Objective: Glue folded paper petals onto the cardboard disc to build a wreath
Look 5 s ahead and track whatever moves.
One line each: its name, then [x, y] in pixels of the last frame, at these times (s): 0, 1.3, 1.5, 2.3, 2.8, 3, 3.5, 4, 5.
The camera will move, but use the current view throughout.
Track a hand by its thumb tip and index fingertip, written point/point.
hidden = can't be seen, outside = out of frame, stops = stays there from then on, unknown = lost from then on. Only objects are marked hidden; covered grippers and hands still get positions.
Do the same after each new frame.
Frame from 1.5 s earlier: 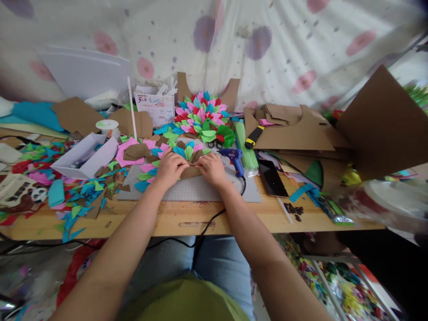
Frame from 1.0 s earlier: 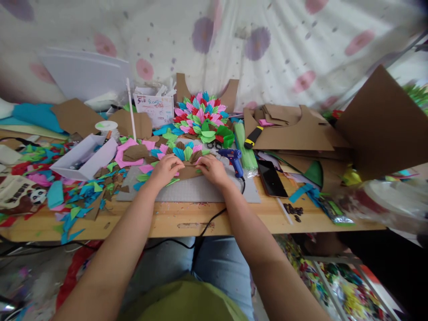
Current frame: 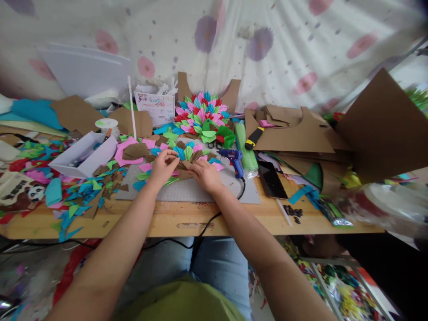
left hand: [179, 159]/[177, 155] [180, 160]/[180, 160] [180, 160]/[178, 156] [183, 168]/[185, 160] [182, 169]/[186, 157] [182, 168]/[185, 156] [175, 161]/[172, 153] [180, 162]/[180, 162] [169, 154]/[166, 154]
right hand: [188, 171]/[188, 171] [192, 166]/[189, 167] [192, 165]/[190, 166] [193, 166]/[191, 167] [192, 166]/[191, 166] [192, 165]/[191, 166] stops

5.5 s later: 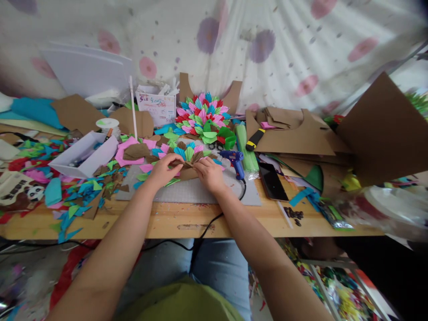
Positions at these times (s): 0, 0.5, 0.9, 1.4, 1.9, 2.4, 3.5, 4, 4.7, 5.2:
left hand: [182, 165]/[184, 163] [180, 165]/[182, 165] [179, 164]/[180, 164] [173, 159]/[173, 158] [180, 166]/[183, 165] [180, 167]/[182, 167] [186, 165]/[185, 160] [189, 168]/[192, 165] [188, 166]/[186, 168] [166, 151]/[165, 153]
right hand: [194, 167]/[192, 169] [193, 168]/[191, 170] [194, 166]/[192, 170] [197, 166]/[194, 168] [194, 168]/[192, 172] [194, 168]/[192, 172] [198, 164]/[196, 166] [193, 168]/[190, 170] [199, 166]/[195, 167] [207, 161]/[204, 163]

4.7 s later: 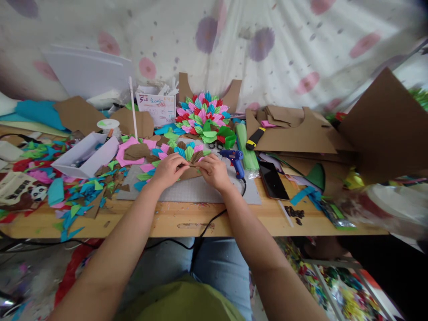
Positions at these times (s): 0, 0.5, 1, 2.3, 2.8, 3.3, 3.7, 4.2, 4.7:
brown folded paper petal: hidden hidden hidden hidden hidden hidden hidden [150, 156] [172, 165]
left hand: [187, 165]/[186, 167] [166, 151]/[165, 153] [185, 162]/[183, 159] [180, 167]/[186, 158] [169, 155]/[168, 153] [128, 145]/[126, 141] [152, 155]/[151, 149] [154, 156]/[156, 152] [174, 165]/[178, 161]
right hand: [199, 165]/[195, 167] [206, 160]/[204, 163] [196, 165]/[195, 167] [194, 167]/[193, 168] [197, 165]/[196, 166] [195, 166]/[192, 167] [182, 167]/[181, 168] stops

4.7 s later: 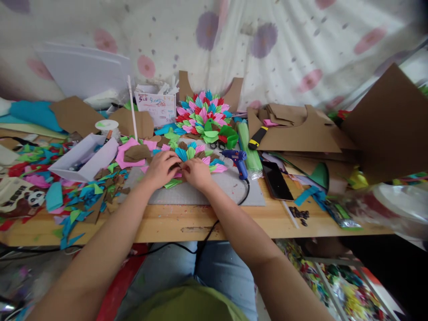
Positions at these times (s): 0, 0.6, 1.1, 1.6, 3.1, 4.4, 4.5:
blue hot glue gun: [237, 159] [237, 159] [239, 148] [201, 161] [200, 163] [236, 158] [236, 158]
brown folded paper petal: [174, 167] [166, 162] [160, 162] [162, 163] [163, 162] [174, 167] [174, 167]
left hand: [176, 166]/[180, 163] [172, 160]/[173, 161] [165, 159]/[166, 159] [167, 160]/[168, 160] [167, 161]/[169, 160] [175, 166]/[177, 166] [175, 166]/[177, 166]
right hand: [184, 169]/[184, 170] [231, 143]/[231, 144] [231, 155]/[233, 156] [197, 169]/[202, 167] [196, 171]/[203, 169] [184, 166]/[184, 166] [179, 168]/[179, 167]

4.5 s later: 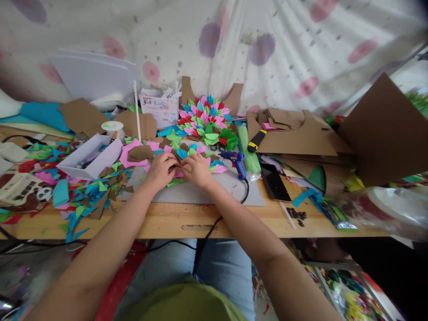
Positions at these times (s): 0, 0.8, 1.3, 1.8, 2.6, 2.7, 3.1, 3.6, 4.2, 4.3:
left hand: [176, 166]/[179, 166] [168, 159]/[169, 157] [170, 166]/[172, 164] [159, 162]/[163, 159] [142, 153]/[138, 145] [148, 153]/[144, 145] [148, 157]/[145, 145] stops

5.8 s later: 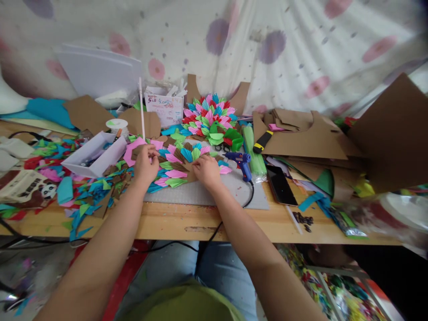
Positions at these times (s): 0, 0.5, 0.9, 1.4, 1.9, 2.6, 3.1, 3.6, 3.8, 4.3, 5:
left hand: [155, 158]/[157, 148] [154, 158]/[155, 149] [156, 158]/[157, 149] [166, 152]/[166, 144] [176, 142]/[175, 140] [180, 134]/[180, 135] [190, 169]/[189, 172] [193, 172]/[194, 173] stops
right hand: [195, 165]/[193, 166] [202, 163]/[203, 164] [203, 162]/[204, 165] [208, 163]/[209, 164] [206, 160]/[209, 161] [206, 160]/[207, 160] [209, 162]/[208, 160] [205, 173]/[201, 171] [205, 173]/[201, 172] [202, 173]/[199, 172] [201, 172]/[199, 174]

